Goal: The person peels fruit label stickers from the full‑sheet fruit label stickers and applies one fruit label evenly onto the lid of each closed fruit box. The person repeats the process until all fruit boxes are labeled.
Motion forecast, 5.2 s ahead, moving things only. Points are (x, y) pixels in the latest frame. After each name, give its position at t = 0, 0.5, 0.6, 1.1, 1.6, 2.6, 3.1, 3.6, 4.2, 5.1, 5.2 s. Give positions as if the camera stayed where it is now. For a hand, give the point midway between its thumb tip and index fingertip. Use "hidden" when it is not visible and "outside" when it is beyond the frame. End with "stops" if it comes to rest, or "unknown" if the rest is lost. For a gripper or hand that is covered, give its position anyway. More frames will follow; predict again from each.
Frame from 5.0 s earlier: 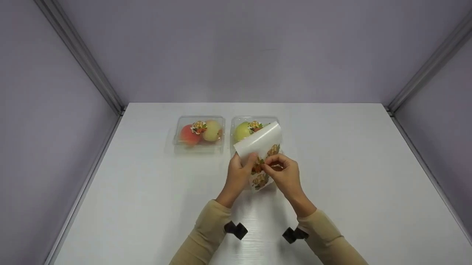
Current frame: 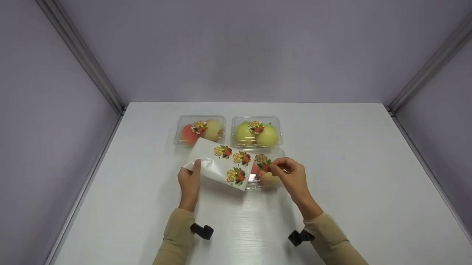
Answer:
white sheet of fruit stickers: hidden (216, 164) (214, 165) (202, 165) (196, 171) (198, 168) stops

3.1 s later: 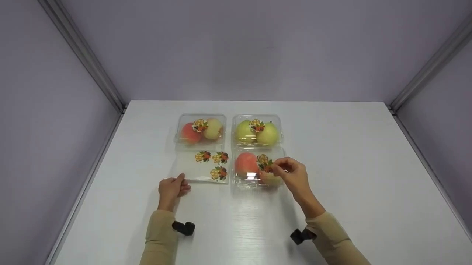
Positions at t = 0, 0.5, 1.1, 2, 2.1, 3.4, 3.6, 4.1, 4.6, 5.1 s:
left hand: (187, 176) (187, 178) (192, 176) (221, 172) (224, 171) (234, 169) stops

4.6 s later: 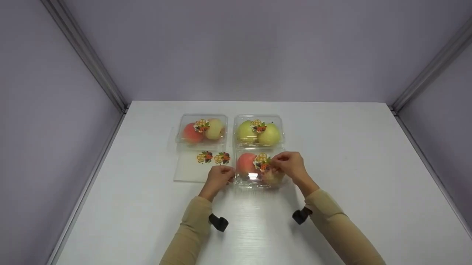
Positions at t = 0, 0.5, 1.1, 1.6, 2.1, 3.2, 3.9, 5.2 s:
right hand: (272, 161) (271, 161) (271, 161) (272, 160) (274, 158) (256, 171) (257, 167) (262, 170)

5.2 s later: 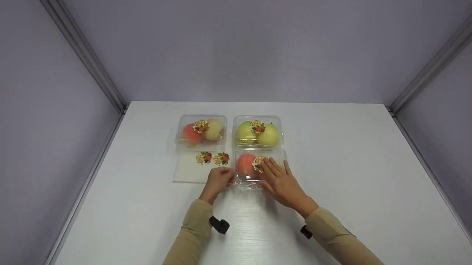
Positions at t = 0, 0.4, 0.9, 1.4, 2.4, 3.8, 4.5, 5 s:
fruit label sticker: (260, 164) (260, 164) (261, 164) (261, 164) (261, 164) (263, 164) (274, 164) (285, 163)
clear plastic box with red and yellow fruit: (260, 169) (260, 169) (260, 169) (260, 169) (260, 169) (262, 170) (273, 169) (283, 168)
left hand: (235, 170) (235, 170) (236, 170) (236, 170) (235, 170) (236, 171) (248, 170) (258, 170)
right hand: (261, 171) (261, 172) (258, 178) (266, 173) (289, 166) (291, 173) (301, 172) (311, 171)

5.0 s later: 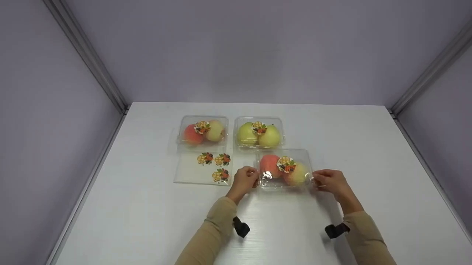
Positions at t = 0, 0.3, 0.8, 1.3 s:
fruit label sticker: (286, 165) (291, 164) (303, 164) (311, 164)
clear plastic box with red and yellow fruit: (285, 169) (289, 169) (301, 168) (309, 168)
left hand: (259, 171) (265, 170) (276, 171) (284, 170)
right hand: (312, 173) (317, 173) (327, 173) (336, 174)

